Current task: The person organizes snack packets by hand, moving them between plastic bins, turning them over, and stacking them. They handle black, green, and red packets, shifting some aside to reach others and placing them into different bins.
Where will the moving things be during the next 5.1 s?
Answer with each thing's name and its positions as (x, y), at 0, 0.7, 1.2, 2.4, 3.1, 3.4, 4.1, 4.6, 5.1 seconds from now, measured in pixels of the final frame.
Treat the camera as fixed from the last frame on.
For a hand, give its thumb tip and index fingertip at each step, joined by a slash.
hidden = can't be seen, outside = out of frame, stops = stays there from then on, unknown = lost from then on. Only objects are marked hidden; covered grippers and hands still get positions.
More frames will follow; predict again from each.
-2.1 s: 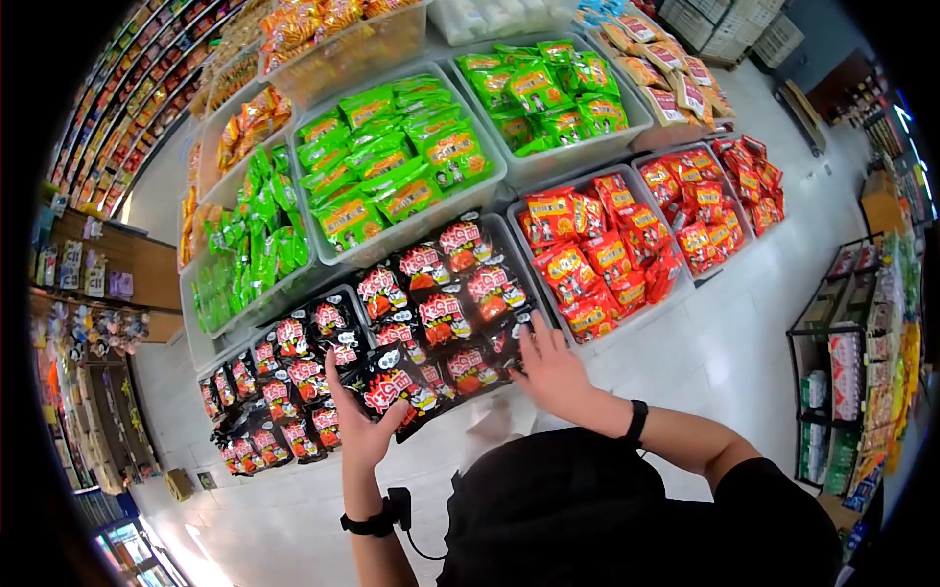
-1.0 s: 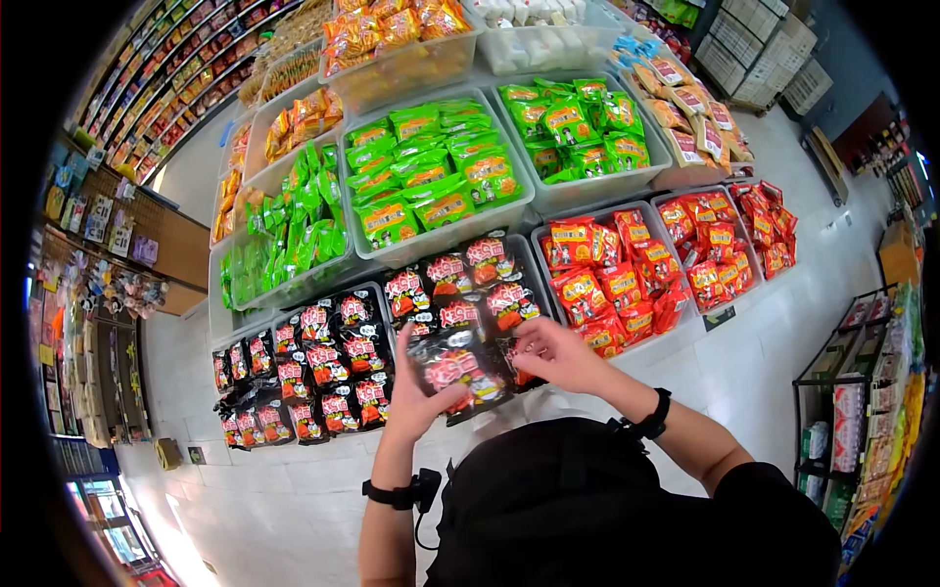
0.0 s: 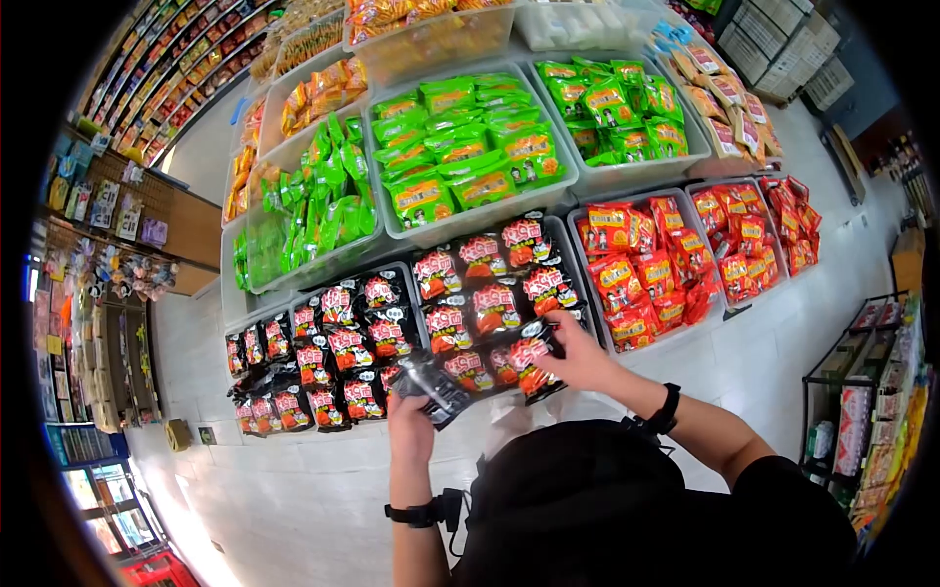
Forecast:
black snack packet: (533, 360) (567, 351) stops
black snack packet: (433, 389) (437, 416) (475, 393) (515, 364) stops
bunch of red snack packets: hidden hidden hidden hidden hidden hidden (713, 298) (719, 293) (739, 316)
left hand: (422, 398)/(414, 367) (411, 374)/(443, 363) (432, 370)/(461, 363) (501, 375)/(480, 340) (502, 363)/(476, 328) (486, 376)/(449, 341) (632, 364)/(618, 339) (719, 311)/(705, 281) (735, 338)/(755, 318)
right hand: (536, 360)/(544, 319) (504, 379)/(514, 338) (494, 397)/(505, 392) (553, 353)/(557, 305) (539, 329)/(549, 280) (585, 345)/(595, 303) (730, 348)/(729, 338) (739, 297)/(737, 285) (747, 295)/(723, 302)

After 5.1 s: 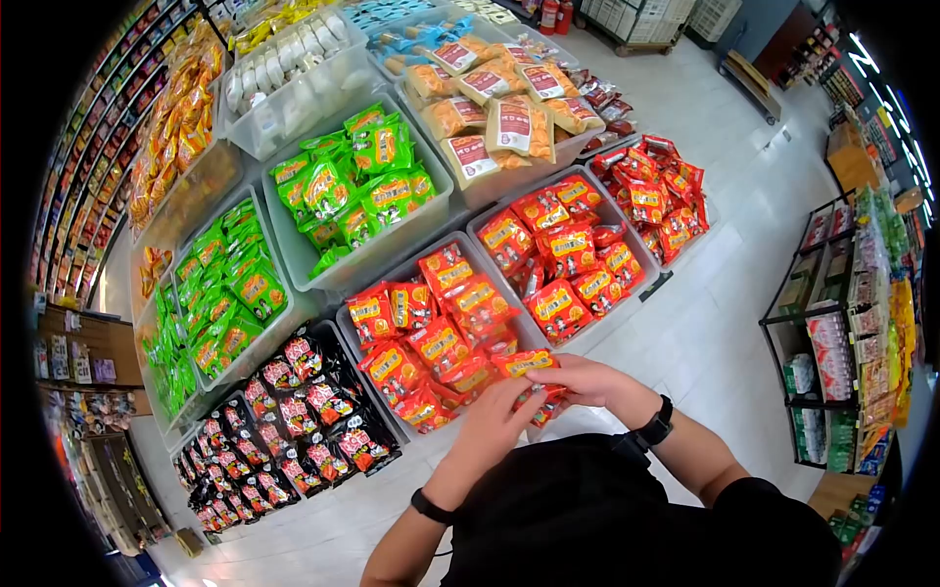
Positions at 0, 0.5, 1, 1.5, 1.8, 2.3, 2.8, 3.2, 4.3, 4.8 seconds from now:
bunch of red snack packets: (532, 382) (553, 330) (553, 296) (555, 297) (527, 279) (506, 281) (557, 279) (513, 321) (510, 239) (392, 172)
left hand: (523, 414)/(539, 390) (479, 389)/(464, 366) (503, 350)/(486, 339) (494, 347)/(467, 347) (492, 313)/(463, 318) (475, 304)/(472, 299) (516, 365)/(496, 343) (470, 322)/(475, 322) (439, 416)/(419, 386) (440, 422)/(423, 401)
right hand: (530, 359)/(514, 365) (560, 337)/(536, 309) (560, 298)/(543, 278) (558, 297)/(544, 280) (523, 276)/(512, 267) (517, 287)/(498, 269) (584, 274)/(554, 265) (535, 317)/(511, 302) (525, 233)/(512, 226) (393, 165)/(387, 157)

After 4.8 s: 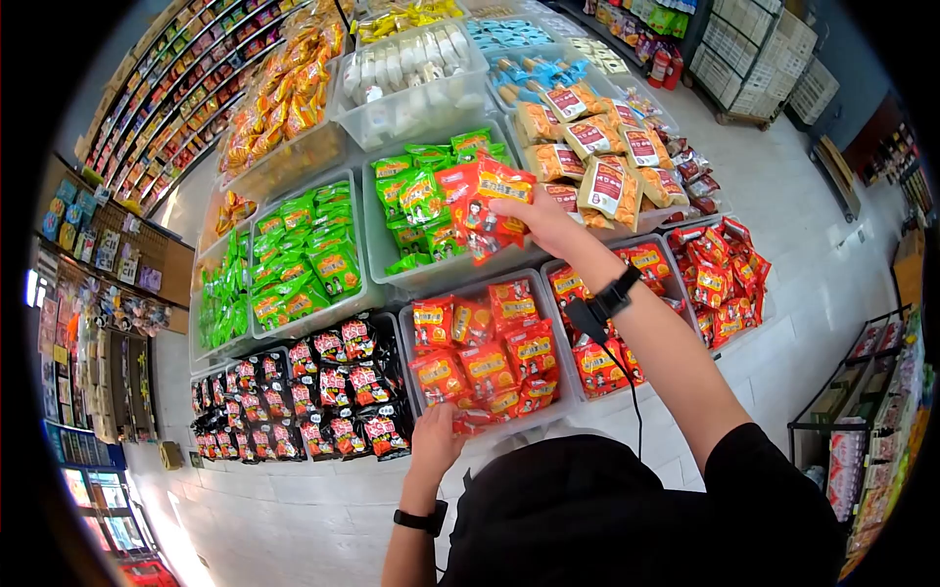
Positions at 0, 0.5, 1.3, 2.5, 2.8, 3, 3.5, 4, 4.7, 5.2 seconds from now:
bunch of red snack packets: (488, 201) (484, 201) (465, 200) stops
red snack packet: (467, 420) (460, 413) (421, 240) (413, 244) stops
left hand: (464, 434)/(456, 412) (459, 426)/(443, 401) (408, 229)/(383, 205) (460, 408)/(462, 391) (457, 407)/(459, 395) (454, 397)/(455, 388) (453, 399)/(454, 390) (434, 363)/(435, 359) (455, 384)/(449, 363) (455, 389)/(450, 362)
right hand: (492, 202)/(488, 190) (520, 214)/(539, 168) (504, 229)/(503, 180) (487, 383)/(484, 367) (491, 401)/(482, 391) (484, 391)/(484, 388) (491, 395)/(488, 389) (488, 400)/(482, 392) (481, 383)/(488, 350) (499, 376)/(505, 354)

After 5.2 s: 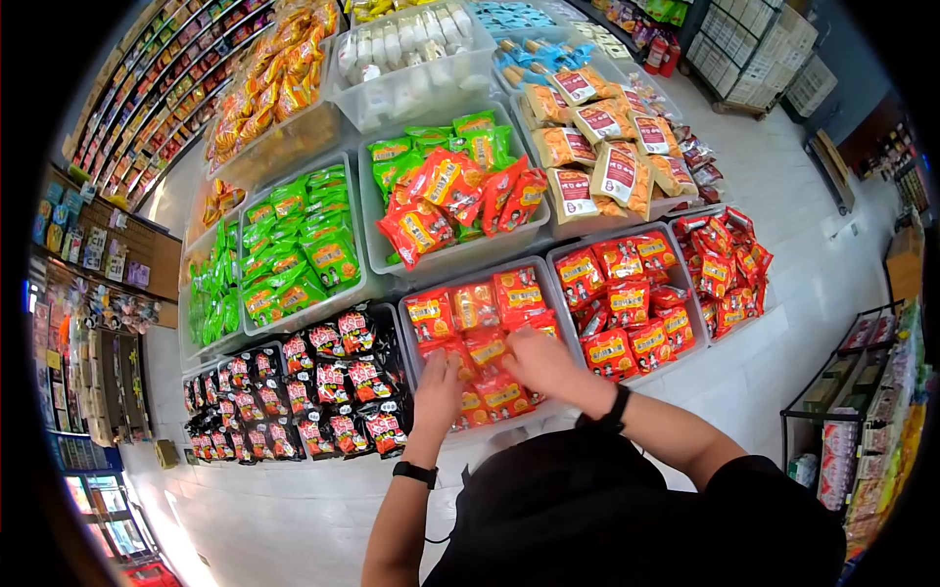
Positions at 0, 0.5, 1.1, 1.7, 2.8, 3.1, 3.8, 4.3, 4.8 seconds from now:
bunch of red snack packets: (472, 189) (472, 189) (472, 189) (472, 189) (472, 189) (472, 189) (472, 189) (470, 182) (450, 187)
red snack packet: (524, 200) (524, 200) (524, 200) (524, 200) (524, 200) (524, 200) (524, 200) (530, 198) (547, 233)
left hand: (460, 382)/(454, 355) (511, 397)/(510, 375) (507, 396)/(511, 377) (462, 332)/(440, 300) (457, 316)/(461, 313) (463, 316)/(465, 319) (428, 234)/(378, 211) (507, 206)/(496, 182) (475, 335)/(466, 327)
right hand: (507, 369)/(513, 346) (552, 382)/(533, 334) (548, 387)/(537, 375) (523, 332)/(518, 307) (466, 357)/(460, 327) (483, 333)/(472, 299) (539, 197)/(544, 151) (546, 204)/(534, 177) (564, 244)/(552, 214)

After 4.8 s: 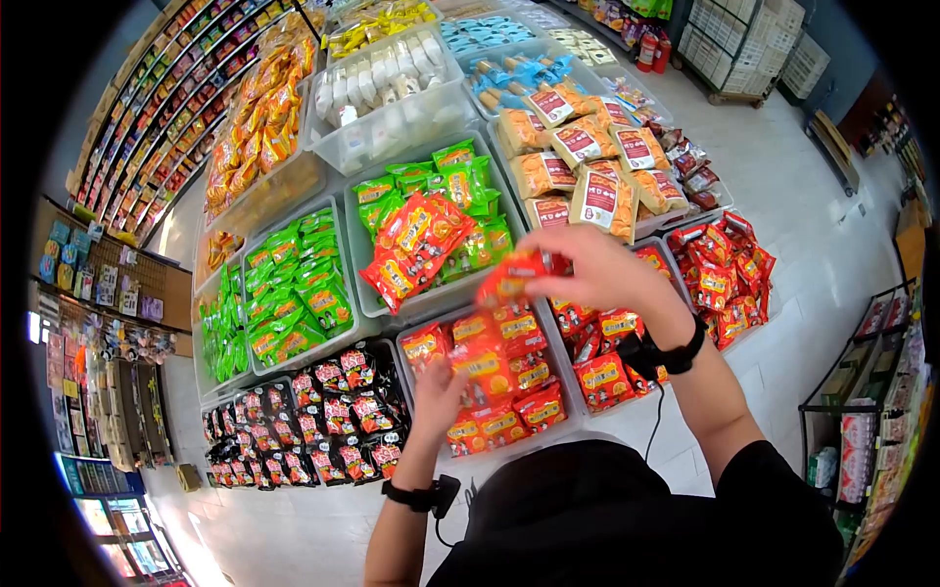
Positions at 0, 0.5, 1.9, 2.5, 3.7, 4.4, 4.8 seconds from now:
bunch of red snack packets: (426, 230) (426, 230) (412, 231) (481, 371) (486, 381) stops
red snack packet: (394, 277) (394, 277) (387, 277) (442, 396) (454, 427) stops
red snack packet: (517, 277) (531, 369) stops
left hand: (463, 371)/(456, 363) (480, 384)/(459, 370) (389, 269)/(379, 267) (440, 408)/(430, 400) (432, 389)/(424, 373) (448, 413)/(444, 387) (473, 412)/(457, 380)
right hand: (531, 291)/(518, 260) (522, 357)/(515, 342) (412, 239)/(430, 220) (488, 378)/(493, 368) (462, 435)/(474, 414) (479, 443)/(479, 440) (452, 399)/(472, 393)

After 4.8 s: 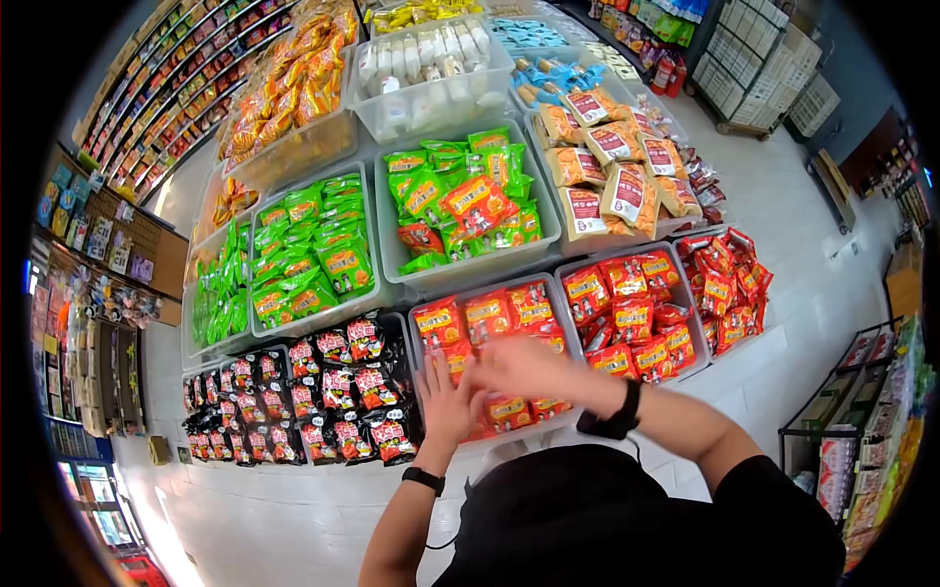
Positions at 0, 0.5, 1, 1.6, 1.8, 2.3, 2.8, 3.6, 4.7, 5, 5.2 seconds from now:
red snack packet: (479, 205) (466, 202) (502, 417) stops
red snack packet: (420, 238) (420, 238) (420, 238) (420, 238) (420, 238) (420, 222) (525, 312) (531, 304) stops
left hand: (484, 392)/(471, 358) (483, 387)/(470, 355) (454, 393)/(448, 364) (383, 287)/(360, 265) (404, 244)/(398, 221) (410, 229)/(403, 212) (494, 357)/(486, 344) (547, 413)/(547, 379) (480, 365)/(455, 334) stops
right hand: (477, 369)/(495, 366) (466, 229)/(495, 192) (510, 411)/(485, 406) (511, 426)/(492, 398) (512, 423)/(495, 394) (522, 372)/(514, 338) (537, 328)/(538, 314) (624, 316)/(650, 288) (529, 295)/(532, 272) (508, 341)/(519, 291) (509, 340)/(518, 293)

